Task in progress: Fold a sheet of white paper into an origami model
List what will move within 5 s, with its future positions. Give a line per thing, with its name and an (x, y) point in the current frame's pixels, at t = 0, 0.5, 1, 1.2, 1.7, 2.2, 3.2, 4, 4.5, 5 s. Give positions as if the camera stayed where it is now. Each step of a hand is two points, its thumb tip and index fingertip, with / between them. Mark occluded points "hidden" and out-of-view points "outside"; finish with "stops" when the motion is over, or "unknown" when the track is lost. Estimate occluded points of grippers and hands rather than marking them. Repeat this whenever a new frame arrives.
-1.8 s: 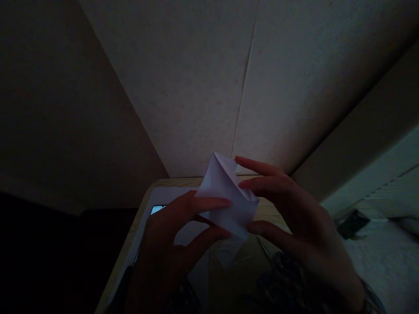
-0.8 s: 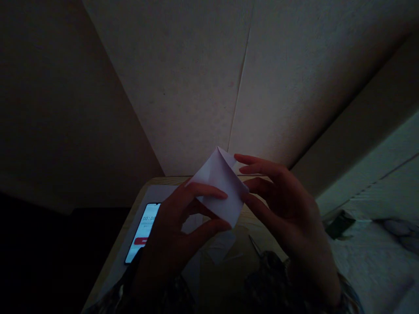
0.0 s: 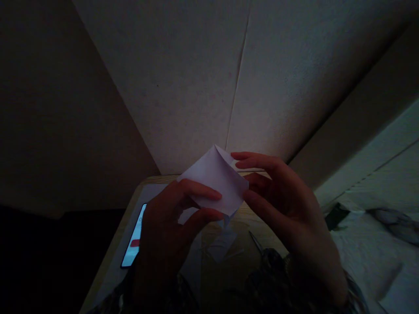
white paper origami model: (217, 179) (216, 175) (211, 175) (214, 172) (221, 172) (221, 173) (211, 173) (216, 169) stops
left hand: (226, 199)/(218, 204) (207, 190)/(212, 201) (199, 185)/(208, 198) (210, 188)/(211, 186) (209, 198)/(203, 178) (208, 198)/(205, 189) (214, 192)/(208, 183) (220, 194)/(208, 183) (220, 200)/(201, 177) (227, 203)/(200, 177)
right hand: (238, 190)/(236, 168) (237, 195)/(237, 167) (225, 203)/(232, 168) (226, 195)/(234, 161) (227, 192)/(239, 156) (226, 193)/(241, 156) (225, 192)/(231, 172) (225, 190)/(237, 177) (220, 197)/(233, 213) (221, 198)/(237, 216)

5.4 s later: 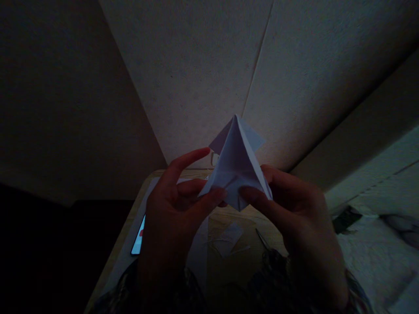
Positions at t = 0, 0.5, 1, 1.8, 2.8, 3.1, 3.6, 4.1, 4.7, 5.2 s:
white paper origami model: (237, 162) (241, 160) (240, 161) (240, 170) (232, 175) (235, 172) (236, 172) (236, 175) (234, 176) (232, 178)
left hand: (231, 188)/(210, 153) (229, 186)/(208, 155) (230, 185)/(211, 165) (215, 183)/(212, 149) (219, 196)/(221, 171) (221, 196)/(227, 168) (221, 197)/(229, 168) (221, 195)/(230, 170) (224, 196)/(230, 173) (221, 194)/(228, 174)
right hand: (238, 188)/(252, 206) (239, 184)/(254, 206) (233, 189)/(246, 208) (230, 188)/(232, 194) (246, 189)/(251, 171) (238, 189)/(242, 189) (236, 195)/(241, 197) (234, 192)/(241, 197) (233, 190)/(239, 196) (231, 192)/(238, 194)

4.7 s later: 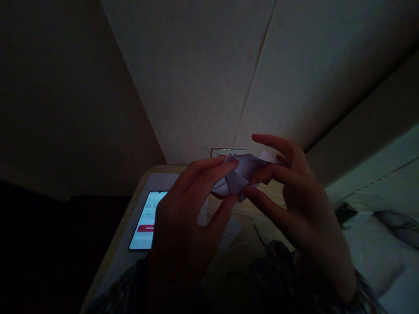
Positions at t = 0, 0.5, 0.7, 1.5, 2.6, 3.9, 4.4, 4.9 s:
left hand: (231, 192)/(238, 169) (229, 189)/(236, 169) (229, 192)/(236, 170) (231, 194)/(241, 173) (234, 197)/(247, 174) (233, 194)/(245, 172) (231, 193)/(242, 170) (231, 191)/(247, 171)
right hand: (241, 186)/(247, 191) (239, 187)/(245, 190) (239, 188)/(247, 193) (242, 192)/(244, 194) (243, 195)/(255, 201) (242, 193)/(253, 199) (244, 193)/(254, 201) (241, 190)/(249, 197)

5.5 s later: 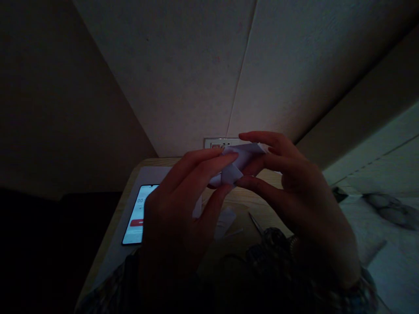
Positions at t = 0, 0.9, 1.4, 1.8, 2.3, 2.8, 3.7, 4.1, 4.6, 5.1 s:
white paper origami model: (238, 161) (238, 162) (236, 164) (238, 159) (235, 157) (222, 169) (231, 188) (234, 190) (230, 190) (238, 193)
left hand: (221, 178)/(233, 157) (227, 185)/(234, 167) (225, 185)/(232, 168) (226, 185)/(235, 166) (221, 180)/(234, 165) (205, 179)/(214, 146) (216, 182)/(235, 171) (227, 189)/(240, 171) (226, 188)/(238, 176) (234, 197)/(244, 174)
right hand: (233, 172)/(240, 183) (231, 174)/(240, 188) (242, 172)/(246, 182) (242, 172)/(250, 184) (238, 171)/(245, 181) (259, 157)/(255, 125) (246, 181)/(249, 189) (246, 178)/(251, 187) (244, 187)/(251, 202) (245, 180)/(255, 196)

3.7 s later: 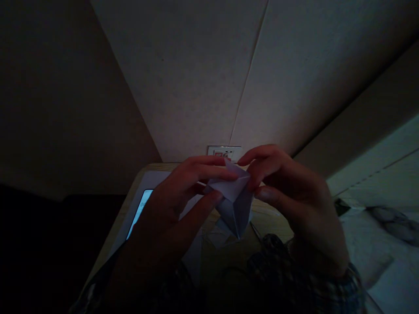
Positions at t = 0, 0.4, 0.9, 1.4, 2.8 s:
left hand: (221, 189)/(238, 179) (230, 195)/(242, 179) (229, 194)/(241, 184) (236, 203)/(246, 182) (231, 197)/(242, 183)
right hand: (247, 189)/(250, 196) (247, 186)/(252, 194) (245, 194)/(252, 208) (246, 187)/(256, 202) (236, 192)/(248, 197)

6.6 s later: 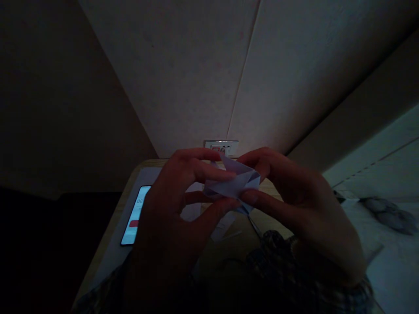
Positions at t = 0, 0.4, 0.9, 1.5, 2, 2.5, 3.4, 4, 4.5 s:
left hand: (233, 197)/(230, 182) (229, 197)/(228, 183) (236, 193)/(223, 162) (234, 188)/(221, 159) (238, 192)/(227, 164) (237, 190)/(230, 166) (234, 193)/(225, 152) (230, 189)/(221, 169) (234, 194)/(222, 160)
right hand: (232, 193)/(251, 200) (231, 189)/(247, 198) (248, 178)/(262, 190) (238, 177)/(242, 180) (233, 183)/(238, 176) (234, 180)/(239, 177) (230, 187)/(249, 193) (229, 193)/(239, 197) (229, 188)/(237, 194)

